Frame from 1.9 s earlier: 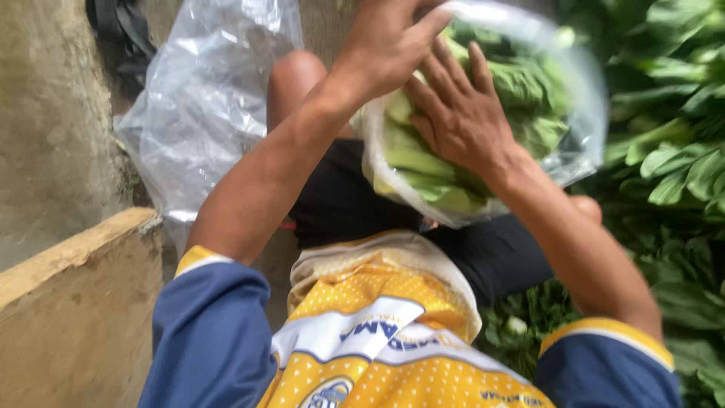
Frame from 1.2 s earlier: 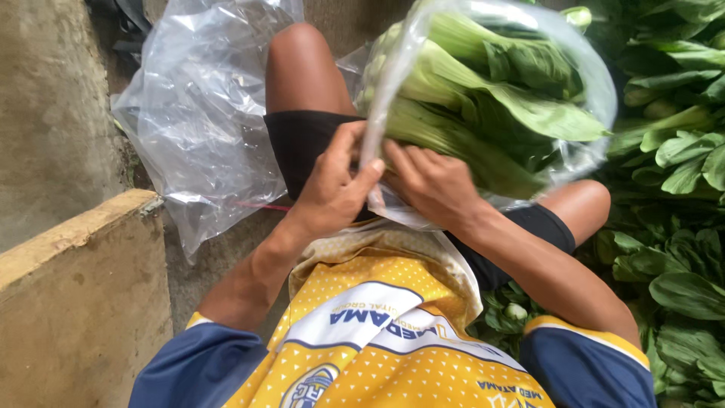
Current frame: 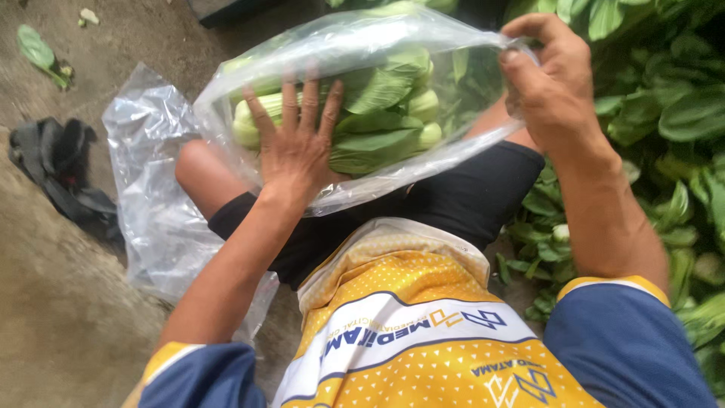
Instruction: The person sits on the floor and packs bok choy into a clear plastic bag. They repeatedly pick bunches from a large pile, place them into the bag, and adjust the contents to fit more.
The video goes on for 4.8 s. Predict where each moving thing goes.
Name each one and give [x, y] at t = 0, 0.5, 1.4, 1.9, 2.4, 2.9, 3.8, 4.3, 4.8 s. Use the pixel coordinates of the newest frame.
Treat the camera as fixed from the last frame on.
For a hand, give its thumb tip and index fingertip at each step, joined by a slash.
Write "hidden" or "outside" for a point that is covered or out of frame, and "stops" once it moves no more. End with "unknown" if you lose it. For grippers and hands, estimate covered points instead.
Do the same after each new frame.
clear plastic bag of bok choy: [357, 108] [342, 136] [367, 120] stops
small bok choy head: hidden hidden [535, 213] [597, 156] [610, 140] [573, 187] hidden hidden hidden
small bok choy head: hidden hidden [643, 280] [673, 268] [708, 253] [647, 204] hidden hidden hidden
bok choy head: hidden hidden hidden hidden hidden hidden hidden [662, 253] [537, 211]
left hand: [348, 179]/[339, 76] [330, 227]/[336, 152] [548, 243]/[550, 201] [618, 192]/[625, 141] [637, 182]/[640, 132] [605, 226]/[602, 157] [474, 230]/[479, 207] [569, 201]/[564, 223] [539, 249]/[562, 182]
right hand: [486, 64]/[486, 39] [581, 196]/[585, 186] [657, 277]/[688, 278] unknown

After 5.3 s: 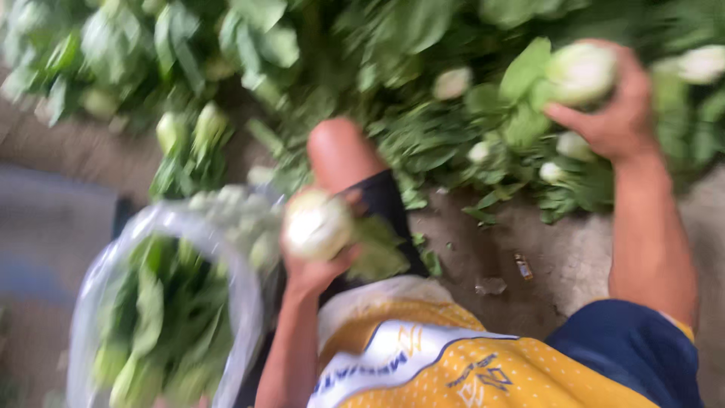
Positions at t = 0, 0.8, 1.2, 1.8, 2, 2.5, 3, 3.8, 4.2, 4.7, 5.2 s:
clear plastic bag of bok choy: [170, 306] [170, 306] [170, 306] [170, 306] [170, 306] [170, 306] [221, 255] [177, 284] [196, 276] [183, 274] [199, 279]
bok choy head: [323, 227] [299, 262] [269, 278] [297, 263] [283, 278] [199, 383] [25, 356] [172, 254] [155, 249] hidden hidden
bok choy head: [566, 77] [366, 258] [332, 267] [354, 231] [336, 246] [257, 310] [89, 321] [185, 237] [198, 229] hidden hidden
bok choy head: hidden [540, 138] [526, 135] [401, 215] [334, 232] [216, 311] outside [144, 284] [167, 277] hidden hidden
left hand: [360, 250]/[320, 189] [344, 281]/[322, 222] [298, 284]/[269, 231] [333, 287]/[305, 212] [328, 298]/[293, 221] outside/[216, 308] [118, 373]/[99, 316] [208, 264]/[153, 256] [212, 236]/[178, 212] [229, 234]/[150, 207] [253, 252]/[226, 241]
right hand: [539, 112]/[576, 52] [396, 226]/[385, 183] [531, 151]/[515, 126] [421, 231]/[408, 130] [387, 262]/[362, 163] [282, 351]/[244, 286] [173, 201]/[182, 198] [181, 213]/[189, 213] [187, 215]/[197, 219] [185, 205]/[194, 213] [225, 257]/[212, 233]

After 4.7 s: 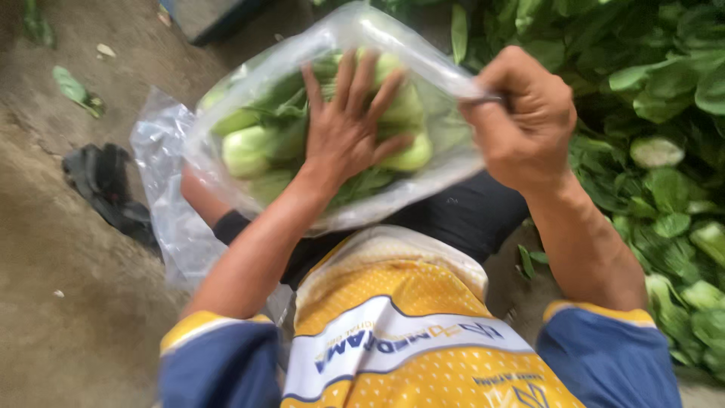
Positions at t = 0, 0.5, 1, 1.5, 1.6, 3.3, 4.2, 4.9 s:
clear plastic bag of bok choy: [334, 119] [329, 133] [350, 152] [351, 146] [346, 146] [307, 140] [319, 155] [460, 217]
bok choy head: hidden hidden hidden hidden hidden hidden [620, 259] outside
left hand: [431, 134]/[410, 47] [408, 159]/[408, 133] [419, 183]/[411, 150] [316, 153]/[274, 129] [284, 158]/[229, 141] [396, 141]/[389, 86] [344, 154]/[327, 107] [690, 370]/outside
right hand: [477, 89]/[477, 105] [450, 163]/[449, 129] [467, 191]/[478, 183] [473, 149]/[484, 123] [479, 137]/[485, 101] unknown

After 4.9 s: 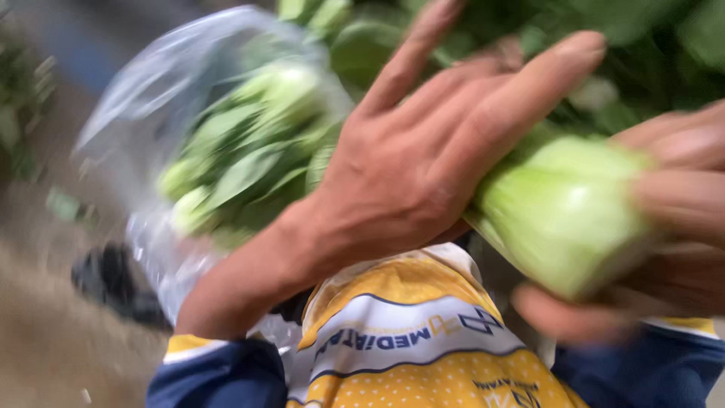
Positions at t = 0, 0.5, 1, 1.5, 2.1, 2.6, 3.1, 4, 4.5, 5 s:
clear plastic bag of bok choy: [221, 136] [226, 143] [236, 177] [237, 181] [273, 186] [257, 144] [216, 199] [286, 182] [433, 150] [433, 150]
bok choy head: [555, 210] [254, 57] [278, 88] hidden hidden hidden hidden hidden hidden hidden
bok choy head: hidden hidden hidden hidden outside outside outside outside outside [637, 224]
left hand: [522, 224]/[555, 69] [271, 90]/[221, 28] [297, 85]/[286, 65] [307, 84]/[293, 68] [310, 140]/[286, 91] [291, 156]/[242, 112] [297, 147]/[248, 98] [288, 200]/[252, 145] unknown
right hand: [545, 238]/[590, 163] outside [274, 50]/[276, 46] [260, 58]/[270, 57] [236, 108]/[237, 70] [420, 141]/[446, 105] outside [505, 180]/[518, 163] outside outside

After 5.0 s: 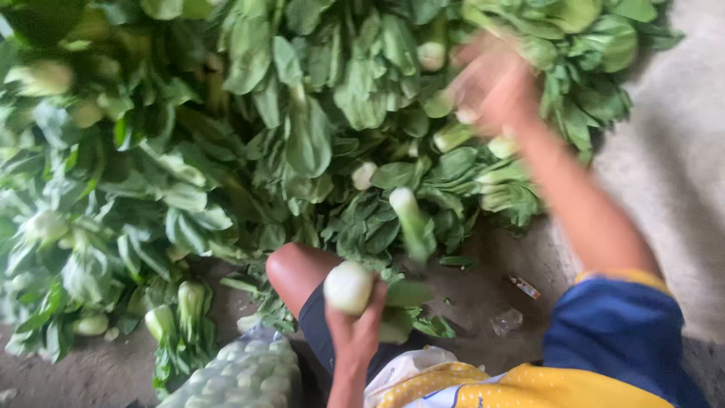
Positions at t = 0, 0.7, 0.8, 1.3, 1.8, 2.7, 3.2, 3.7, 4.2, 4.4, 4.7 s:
bok choy head: [355, 291] [281, 330] [304, 324] [277, 356] [275, 357] outside outside outside outside outside outside
bok choy head: hidden [425, 171] [344, 288] [317, 319] [306, 302] outside [275, 393] [240, 406] outside outside outside
bok choy head: hidden [455, 73] [455, 73] [459, 51] [329, 286] [304, 394] [282, 381] [217, 381] outside outside outside
bok choy head: hidden hidden hidden hidden hidden hidden [329, 254] [315, 220] [169, 397] [170, 405] outside
left hand: [385, 288]/[360, 266] [335, 316]/[282, 285] [350, 319]/[317, 278] [326, 344]/[312, 318] [322, 328]/[275, 302] [295, 382]/[268, 346] outside/[239, 373] outside/[206, 378] outside outside outside
right hand: [466, 98]/[471, 66] [428, 189]/[438, 134] [369, 271]/[348, 216] [443, 36]/outside [346, 275]/[327, 242] [331, 277]/[325, 259] [325, 263]/[327, 250] [331, 248]/[310, 198] outside/[166, 352] outside/[169, 360] outside

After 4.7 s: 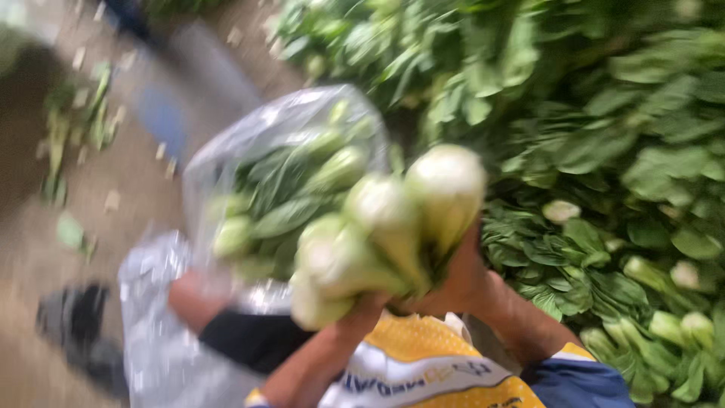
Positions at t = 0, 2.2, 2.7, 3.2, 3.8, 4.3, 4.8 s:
clear plastic bag of bok choy: [278, 193] [285, 167] [276, 182] [275, 184] [282, 194] [273, 216] [282, 229]
right hand: [393, 303]/[442, 184] [240, 218]/[215, 205] [258, 270]/[231, 266] [253, 280]/[231, 274] [233, 231]/[204, 203] [289, 152]/[290, 110] [429, 181]/[433, 153]

